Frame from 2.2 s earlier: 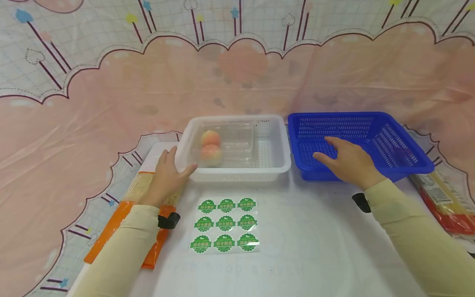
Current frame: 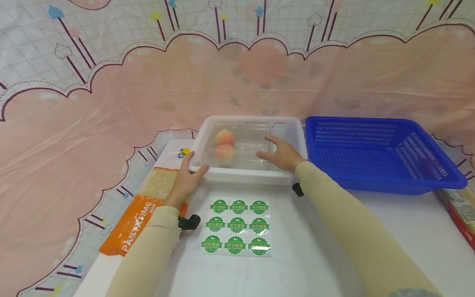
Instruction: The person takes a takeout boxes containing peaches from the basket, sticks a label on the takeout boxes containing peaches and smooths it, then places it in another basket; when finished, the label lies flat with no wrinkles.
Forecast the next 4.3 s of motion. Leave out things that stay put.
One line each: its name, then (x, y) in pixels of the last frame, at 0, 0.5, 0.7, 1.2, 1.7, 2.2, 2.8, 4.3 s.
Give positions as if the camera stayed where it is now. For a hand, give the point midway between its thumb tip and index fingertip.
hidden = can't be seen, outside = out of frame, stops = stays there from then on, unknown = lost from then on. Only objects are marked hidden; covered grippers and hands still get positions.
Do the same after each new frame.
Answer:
clear takeout box with peaches: (240, 146) (241, 146) (241, 146) (243, 147) (244, 147) (245, 146) (248, 139) (304, 142)
right hand: (256, 145) (257, 141) (257, 143) (257, 144) (257, 144) (260, 140) (267, 134) (339, 145)

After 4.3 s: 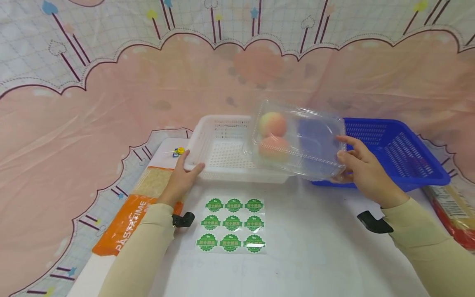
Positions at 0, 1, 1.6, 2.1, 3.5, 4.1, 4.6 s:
clear takeout box with peaches: (298, 140) (317, 183) (323, 212) (325, 215) (336, 210) stops
right hand: (332, 144) (357, 186) (359, 211) (358, 214) (370, 210) stops

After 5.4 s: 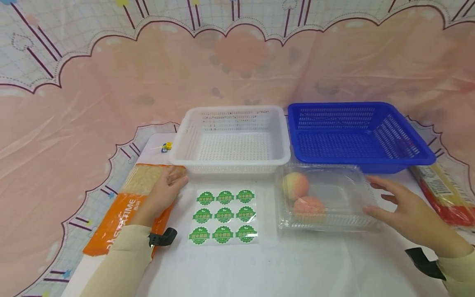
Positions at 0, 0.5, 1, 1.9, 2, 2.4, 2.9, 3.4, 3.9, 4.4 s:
left hand: (176, 169) (186, 190) (190, 200) (193, 198) (193, 197) (196, 192) (201, 193) (204, 193) (207, 194) (202, 194)
right hand: (357, 191) (305, 201) (233, 213) (224, 215) (223, 216) (224, 215) (213, 207) (210, 203) (209, 206) (211, 202)

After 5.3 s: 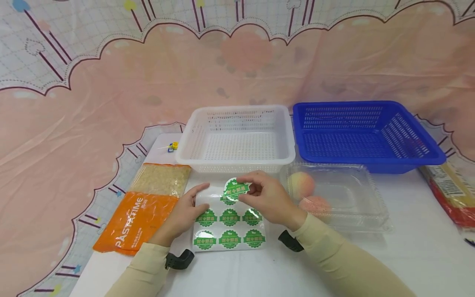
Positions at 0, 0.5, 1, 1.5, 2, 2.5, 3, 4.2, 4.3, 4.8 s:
round green label: (236, 189) (250, 187) (269, 185) (299, 182) (319, 178) (328, 180) (330, 184) stops
right hand: (232, 190) (244, 188) (266, 187) (297, 183) (317, 179) (327, 180) (328, 183) (325, 185) stops

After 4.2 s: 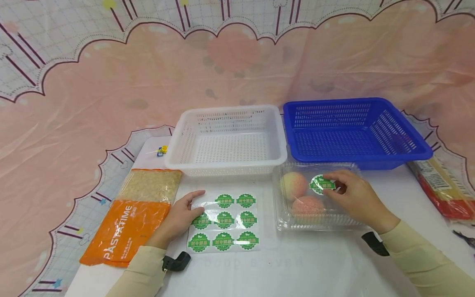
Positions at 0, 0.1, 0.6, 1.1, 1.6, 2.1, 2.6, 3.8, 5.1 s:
left hand: (200, 199) (200, 199) (200, 199) (200, 200) (200, 200) (201, 200) (200, 200) (199, 197) (226, 190)
right hand: (318, 185) (318, 184) (317, 185) (316, 185) (316, 187) (317, 185) (314, 188) (322, 192) (354, 186)

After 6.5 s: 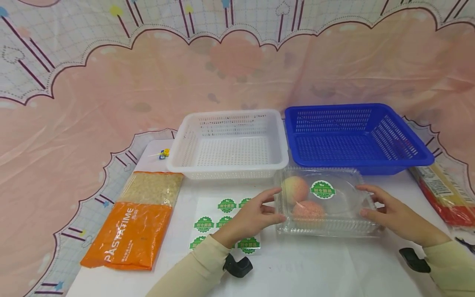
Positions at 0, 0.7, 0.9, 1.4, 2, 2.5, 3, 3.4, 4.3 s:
clear takeout box with peaches: (327, 202) (332, 206) (335, 209) (345, 209) (357, 194) (359, 170) (361, 151) (359, 141) (364, 125)
round green label: (322, 190) (328, 194) (331, 195) (340, 196) (354, 178) (358, 158) (360, 140) (358, 128) (364, 114)
left hand: (279, 202) (283, 207) (284, 208) (289, 210) (297, 195) (302, 176) (308, 159) (309, 147) (306, 162)
right hand: (354, 197) (362, 201) (367, 200) (379, 205) (397, 191) (399, 170) (402, 148) (399, 134) (401, 118)

